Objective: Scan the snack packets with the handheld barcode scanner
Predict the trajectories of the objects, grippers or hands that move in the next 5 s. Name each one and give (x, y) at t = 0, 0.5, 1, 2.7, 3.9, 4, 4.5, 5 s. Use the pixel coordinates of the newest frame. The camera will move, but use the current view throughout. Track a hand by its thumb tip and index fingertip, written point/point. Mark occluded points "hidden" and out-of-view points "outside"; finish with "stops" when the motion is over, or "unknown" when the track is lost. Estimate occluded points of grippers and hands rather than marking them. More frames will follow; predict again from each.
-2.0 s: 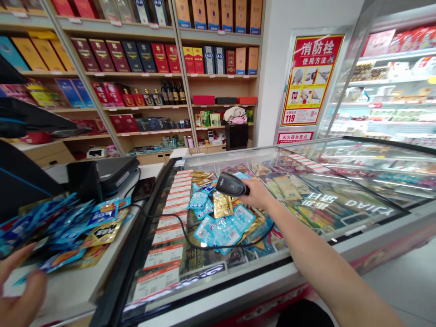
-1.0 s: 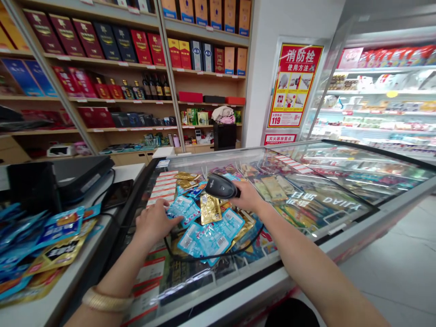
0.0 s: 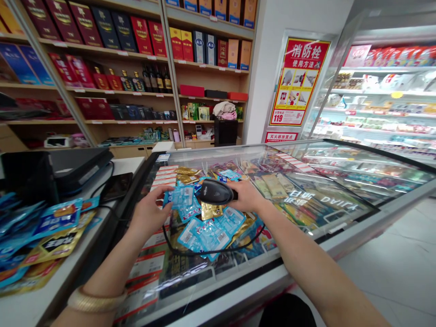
blue snack packet: (179, 197) (180, 197) (180, 197) hidden (12, 261) stops
blue snack packet: (190, 211) (190, 211) (190, 211) (190, 211) (167, 193) stops
left hand: (172, 202)/(174, 191) (175, 202)/(176, 191) (174, 203)/(176, 191) (64, 236)/(61, 215) (173, 200)/(166, 197) stops
right hand: (224, 204)/(223, 197) (223, 205)/(222, 199) (223, 204)/(221, 198) (228, 197)/(224, 192) (224, 202)/(222, 194) (224, 202)/(221, 195) (222, 208)/(215, 202) (221, 207)/(214, 201)

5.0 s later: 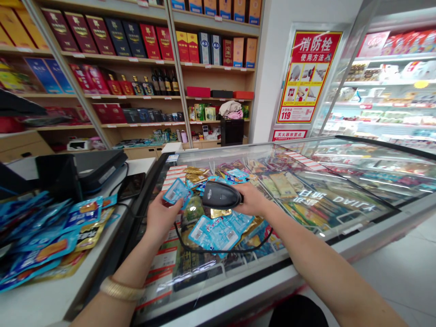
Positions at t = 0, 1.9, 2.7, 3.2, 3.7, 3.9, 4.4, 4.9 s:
black handheld barcode scanner: (221, 196) (231, 184) (230, 182) (230, 182) (230, 182) (233, 180) (224, 192) (224, 192)
blue snack packet: (177, 192) hidden (37, 273) stops
blue snack packet: (221, 235) (221, 235) (221, 235) (221, 235) (215, 230) (196, 200) (184, 196) (184, 196)
right hand: (230, 206)/(222, 200) (238, 195)/(233, 188) (238, 193)/(235, 188) (237, 194)/(234, 189) (238, 194)/(235, 189) (239, 192)/(237, 187) (232, 203)/(230, 198) (232, 203)/(230, 198)

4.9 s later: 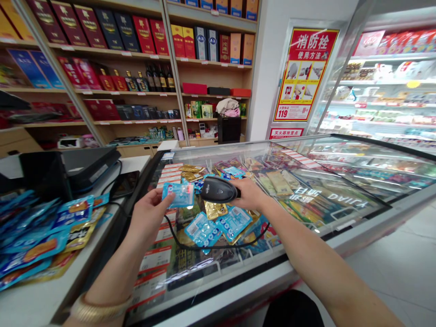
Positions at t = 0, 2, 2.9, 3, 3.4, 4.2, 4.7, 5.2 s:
black handheld barcode scanner: (219, 191) (226, 181) (226, 181) (226, 181) (223, 186) (222, 188) (222, 187) (226, 184)
gold snack packet: (215, 209) (215, 209) (208, 201) (201, 198) (193, 193) (194, 191) (193, 191) (183, 193)
left hand: (179, 193)/(173, 192) (112, 214)/(114, 201) (207, 200)/(199, 208) (202, 197)/(196, 203) (192, 193)/(187, 196) (192, 194)/(184, 200) (191, 194)/(184, 200) (181, 192)/(178, 199)
right hand: (228, 201)/(226, 196) (232, 193)/(228, 187) (231, 192)/(229, 187) (231, 192)/(228, 187) (228, 198)/(226, 192) (227, 199)/(227, 193) (228, 199)/(226, 193) (231, 195)/(226, 188)

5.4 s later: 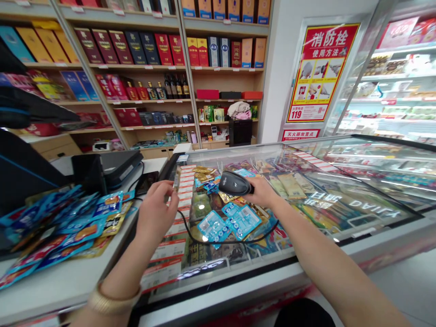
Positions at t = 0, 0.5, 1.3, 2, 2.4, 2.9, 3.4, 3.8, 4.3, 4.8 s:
gold snack packet: (176, 186) (142, 208) (145, 208) (136, 223) stops
blue snack packet: (215, 228) (215, 228) (215, 228) (216, 226) (208, 197) (197, 184) (194, 185) (194, 185) (194, 185) (168, 177)
left hand: (174, 194)/(173, 199) (144, 221)/(146, 223) (146, 216)/(142, 221) (215, 234)/(204, 220) (207, 201)/(198, 199) (202, 189)/(196, 187) (200, 190)/(194, 188) (201, 191)/(195, 188) (201, 191)/(195, 188) (170, 184)/(161, 185)

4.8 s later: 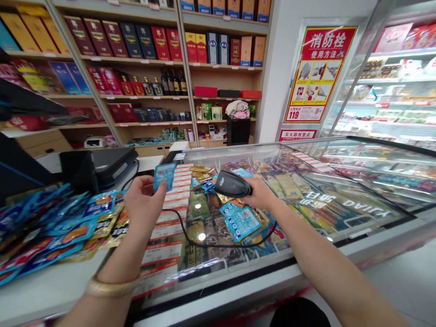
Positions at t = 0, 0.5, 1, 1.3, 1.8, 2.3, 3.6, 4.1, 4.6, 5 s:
black handheld barcode scanner: (233, 185) (235, 183) (239, 175) (237, 176) (241, 173) (234, 183) (230, 188) (235, 182) (237, 180) (238, 176)
blue snack packet: (164, 176) (121, 207) (123, 212) (123, 212) (123, 212) (123, 212) (123, 212) hidden hidden hidden
blue snack packet: (243, 224) (243, 224) (243, 224) (243, 221) (234, 212) (188, 185) (190, 186) (140, 191) (120, 210) (120, 210)
left hand: (165, 184)/(156, 184) (125, 213)/(125, 215) (178, 202)/(176, 195) (235, 221)/(229, 211) (230, 215)/(223, 210) (191, 184)/(184, 180) (193, 185)/(187, 181) (135, 198)/(133, 199) (124, 212)/(123, 213) (219, 213)/(217, 207)
right hand: (237, 197)/(232, 189) (238, 195)/(233, 186) (243, 187)/(241, 182) (242, 188)/(240, 182) (243, 185)/(243, 179) (239, 194)/(236, 187) (234, 199)/(233, 192) (240, 193)/(235, 187) (243, 192)/(237, 185) (242, 188)/(240, 182)

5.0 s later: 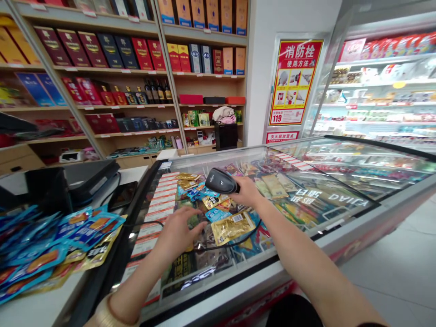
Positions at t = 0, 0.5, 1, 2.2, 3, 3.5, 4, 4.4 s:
black handheld barcode scanner: (222, 182) (223, 182) (232, 172) (217, 188) (221, 187) (223, 183) (224, 179) (225, 177)
gold snack packet: (232, 227) (233, 225) (191, 194) (186, 192) (174, 188) (65, 227) (84, 230) (77, 233)
left hand: (204, 220)/(203, 215) (222, 235)/(217, 225) (196, 203)/(186, 206) (191, 201)/(181, 205) (179, 197)/(170, 202) (69, 229)/(67, 231) (81, 250)/(86, 224) (163, 212)/(162, 204)
right hand: (227, 193)/(224, 187) (227, 193)/(225, 187) (231, 184)/(232, 179) (223, 201)/(219, 194) (225, 198)/(221, 192) (228, 195)/(224, 189) (228, 192)/(225, 184) (230, 188)/(228, 183)

